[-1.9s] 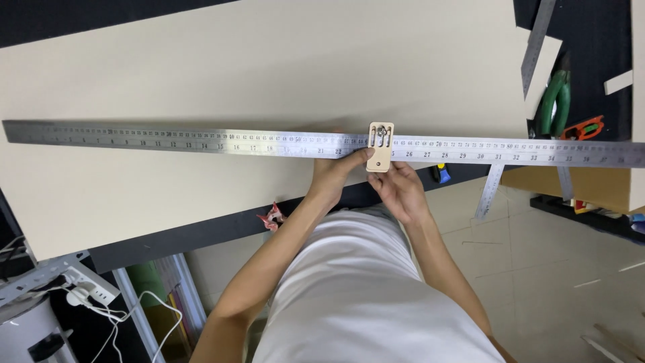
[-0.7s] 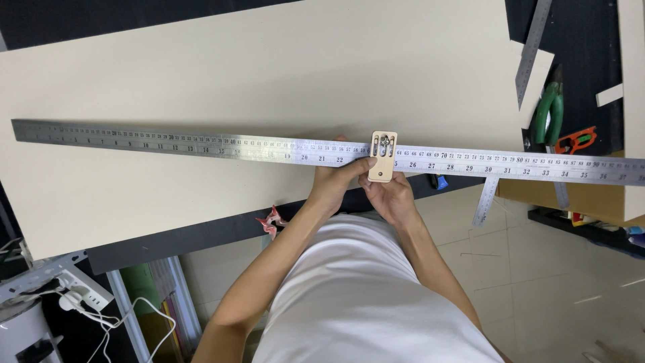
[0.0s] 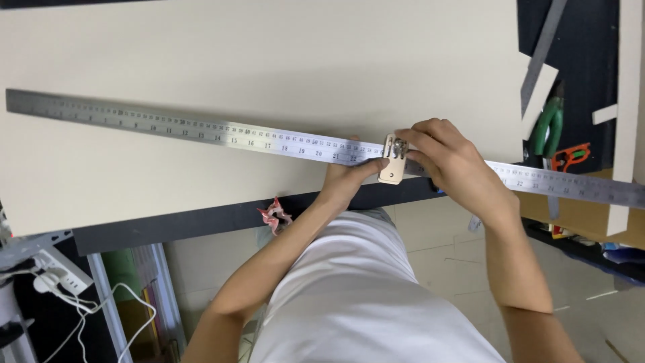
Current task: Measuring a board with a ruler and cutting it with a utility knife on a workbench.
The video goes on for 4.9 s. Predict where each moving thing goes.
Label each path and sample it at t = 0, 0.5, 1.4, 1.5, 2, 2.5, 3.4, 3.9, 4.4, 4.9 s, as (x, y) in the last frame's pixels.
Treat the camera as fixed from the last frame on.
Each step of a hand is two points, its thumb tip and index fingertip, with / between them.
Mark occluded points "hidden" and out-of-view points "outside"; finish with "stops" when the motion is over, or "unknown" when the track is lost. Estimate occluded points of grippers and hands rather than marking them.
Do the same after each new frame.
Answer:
long steel ruler with wooden stop: (322, 149) (311, 146) (309, 146) (310, 147) (308, 148) (300, 153) (258, 107) hidden (92, 100) (10, 56)
left hand: (391, 163)/(372, 152) (392, 160)/(374, 155) (372, 142)/(370, 139) (372, 142)/(371, 138) (371, 145)/(370, 138) (384, 157)/(381, 166) (397, 318)/(348, 264) unknown
right hand: (406, 152)/(398, 137) (395, 147)/(398, 136) (387, 144)/(410, 139) (388, 143)/(408, 140) (385, 134)/(405, 145) (411, 139)/(430, 160) unknown

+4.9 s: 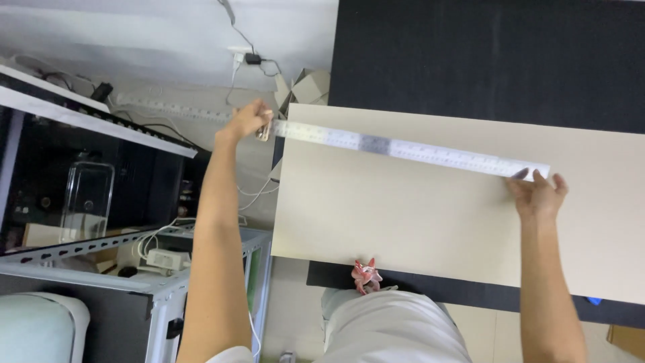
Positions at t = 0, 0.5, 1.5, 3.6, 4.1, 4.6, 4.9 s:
long steel ruler with wooden stop: (338, 138) (331, 122) (341, 123) (327, 114) (324, 110) (322, 113) (320, 117)
large cream board: (494, 200) (494, 200) (461, 194) (485, 196) stops
left hand: (270, 113)/(268, 112) (299, 107)/(292, 103) (322, 215)/(278, 190) (393, 128)/(388, 105) (390, 125)/(386, 102) (388, 129)/(385, 106) (388, 130)/(384, 107)
right hand: (532, 176)/(555, 175) (509, 161)/(531, 145) (518, 156)/(538, 143) unknown

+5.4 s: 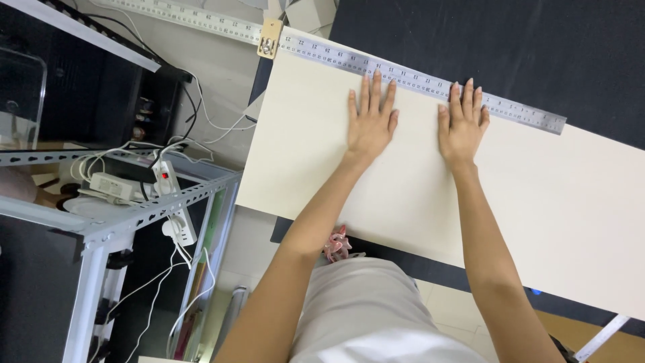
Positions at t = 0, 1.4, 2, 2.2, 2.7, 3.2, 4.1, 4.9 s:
long steel ruler with wooden stop: (317, 51) (334, 62) (327, 62) (328, 60) (335, 57) stops
blue and black utility knife: (535, 292) (535, 292) (535, 292) (535, 292) (535, 292) (535, 292) (574, 316) (599, 162)
left hand: (398, 111)/(396, 81) (403, 114)/(399, 89) (400, 114)/(399, 91) (400, 114)/(400, 91) (449, 133)/(465, 115) (521, 149)/(549, 132) (526, 150)/(551, 134) (528, 144)/(551, 135)
right hand: (443, 105)/(456, 84) (541, 151)/(549, 138) (538, 150)/(548, 134) (537, 149)/(548, 134) (538, 151)/(554, 135) (602, 249)/(629, 243) (564, 317)/(593, 334) (592, 186)/(613, 164)

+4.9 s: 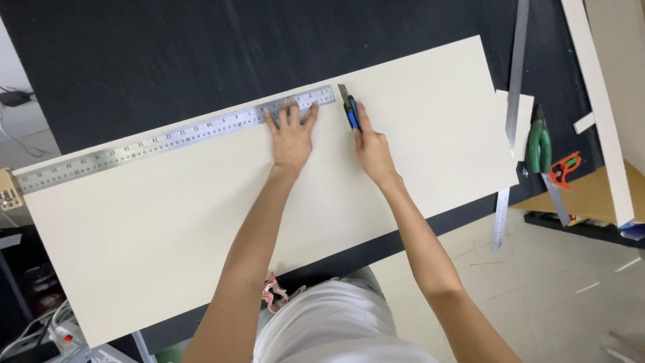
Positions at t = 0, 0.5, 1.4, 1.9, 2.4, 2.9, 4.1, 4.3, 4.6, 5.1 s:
long steel ruler with wooden stop: (91, 163) (91, 163) (91, 166) (96, 161) (116, 157) (142, 227) (170, 295) (167, 296) (164, 292) (153, 293)
blue and black utility knife: (351, 111) (335, 102) (345, 66) (349, 66) (350, 67) (366, 118) (393, 200) (393, 200) (396, 200) (401, 200)
left hand: (306, 125)/(316, 106) (314, 128)/(314, 107) (314, 132)/(312, 106) (313, 132)/(302, 106) (71, 159)/(51, 175) (33, 279)/(31, 284) (69, 355)/outside (69, 352)/(52, 361) (73, 345)/(58, 352) (76, 339)/(53, 353)
right hand: (359, 134)/(361, 106) (346, 122)/(339, 95) (326, 93)/(349, 80) (326, 89)/(352, 72) (329, 91)/(355, 85) (349, 143)/(375, 135) (370, 219)/(394, 219) stops

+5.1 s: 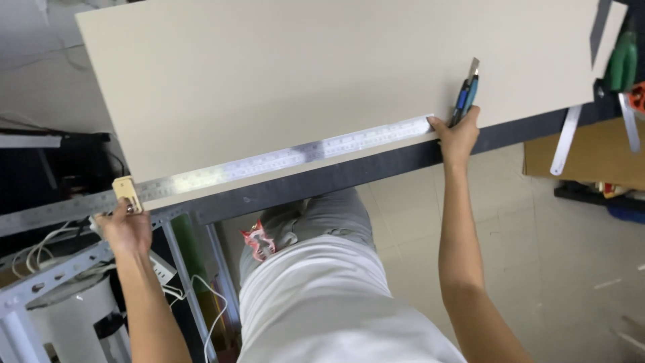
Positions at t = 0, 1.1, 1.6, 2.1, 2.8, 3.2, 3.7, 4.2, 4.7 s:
long steel ruler with wooden stop: (197, 178) (214, 176) (230, 166) (230, 166) (203, 182) (179, 168) outside outside outside
large cream board: (358, 71) (358, 71) (358, 71) (358, 71) (358, 71) (358, 71) (358, 71) (358, 71) (347, 89)
blue and black utility knife: (467, 94) (464, 95) (454, 140) (453, 141) (446, 109) (479, 122) (466, 183) (533, 165) (628, 133)
left hand: (127, 198)/(103, 214) (398, 149)/(414, 136) (411, 152)/(426, 137) (412, 150)/(425, 137) (185, 117)/(159, 96) (70, 142)/(73, 185) outside outside (118, 95)/(120, 88)
right hand: (430, 116)/(461, 115) (433, 121)/(460, 113) (455, 162)/(460, 136) (459, 166)/(454, 141) (426, 116)/(429, 115) (455, 121)/(463, 119) (446, 175)/(454, 178) (510, 168)/(521, 169) (594, 128)/(610, 133)

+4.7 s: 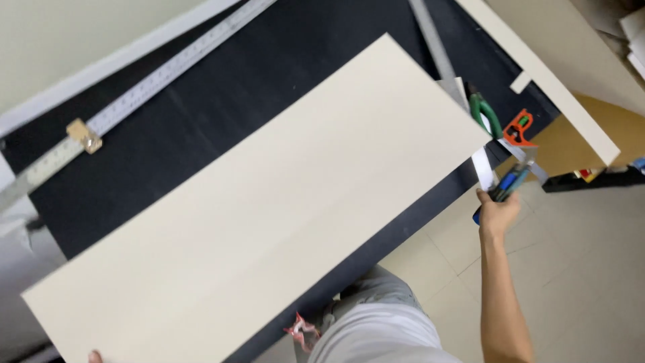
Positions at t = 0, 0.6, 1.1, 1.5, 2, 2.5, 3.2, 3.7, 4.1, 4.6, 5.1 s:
large cream board: (277, 217) (219, 208) (255, 206) (264, 206) stops
blue and black utility knife: (506, 186) (538, 195) (405, 216) (373, 207) (361, 204) (358, 202) (358, 197) (359, 196) (358, 196) (359, 192) (247, 124)
shorter plain steel ruler: (448, 81) (492, 82) (301, 157) (298, 178) (296, 173) (303, 169) (287, 154) (286, 154) (286, 155) (288, 160) (293, 164)
left hand: (57, 343)/(60, 333) outside outside (283, 206)/(263, 184) (312, 190)/(265, 153) (317, 182)/(268, 148) (314, 181)/(287, 144) (313, 181)/(286, 146) (314, 181)/(285, 145) (315, 187)/(268, 148) (313, 186)/(270, 147)
right hand: (478, 189)/(493, 189) (502, 195)/(529, 180) (385, 234)/(393, 219) (374, 221)/(374, 199) (375, 220)/(363, 198) (389, 216)/(361, 196) (399, 216)/(362, 196) (397, 216)/(363, 195) (399, 217)/(363, 195) (378, 196)/(357, 184) (259, 131)/(246, 114)

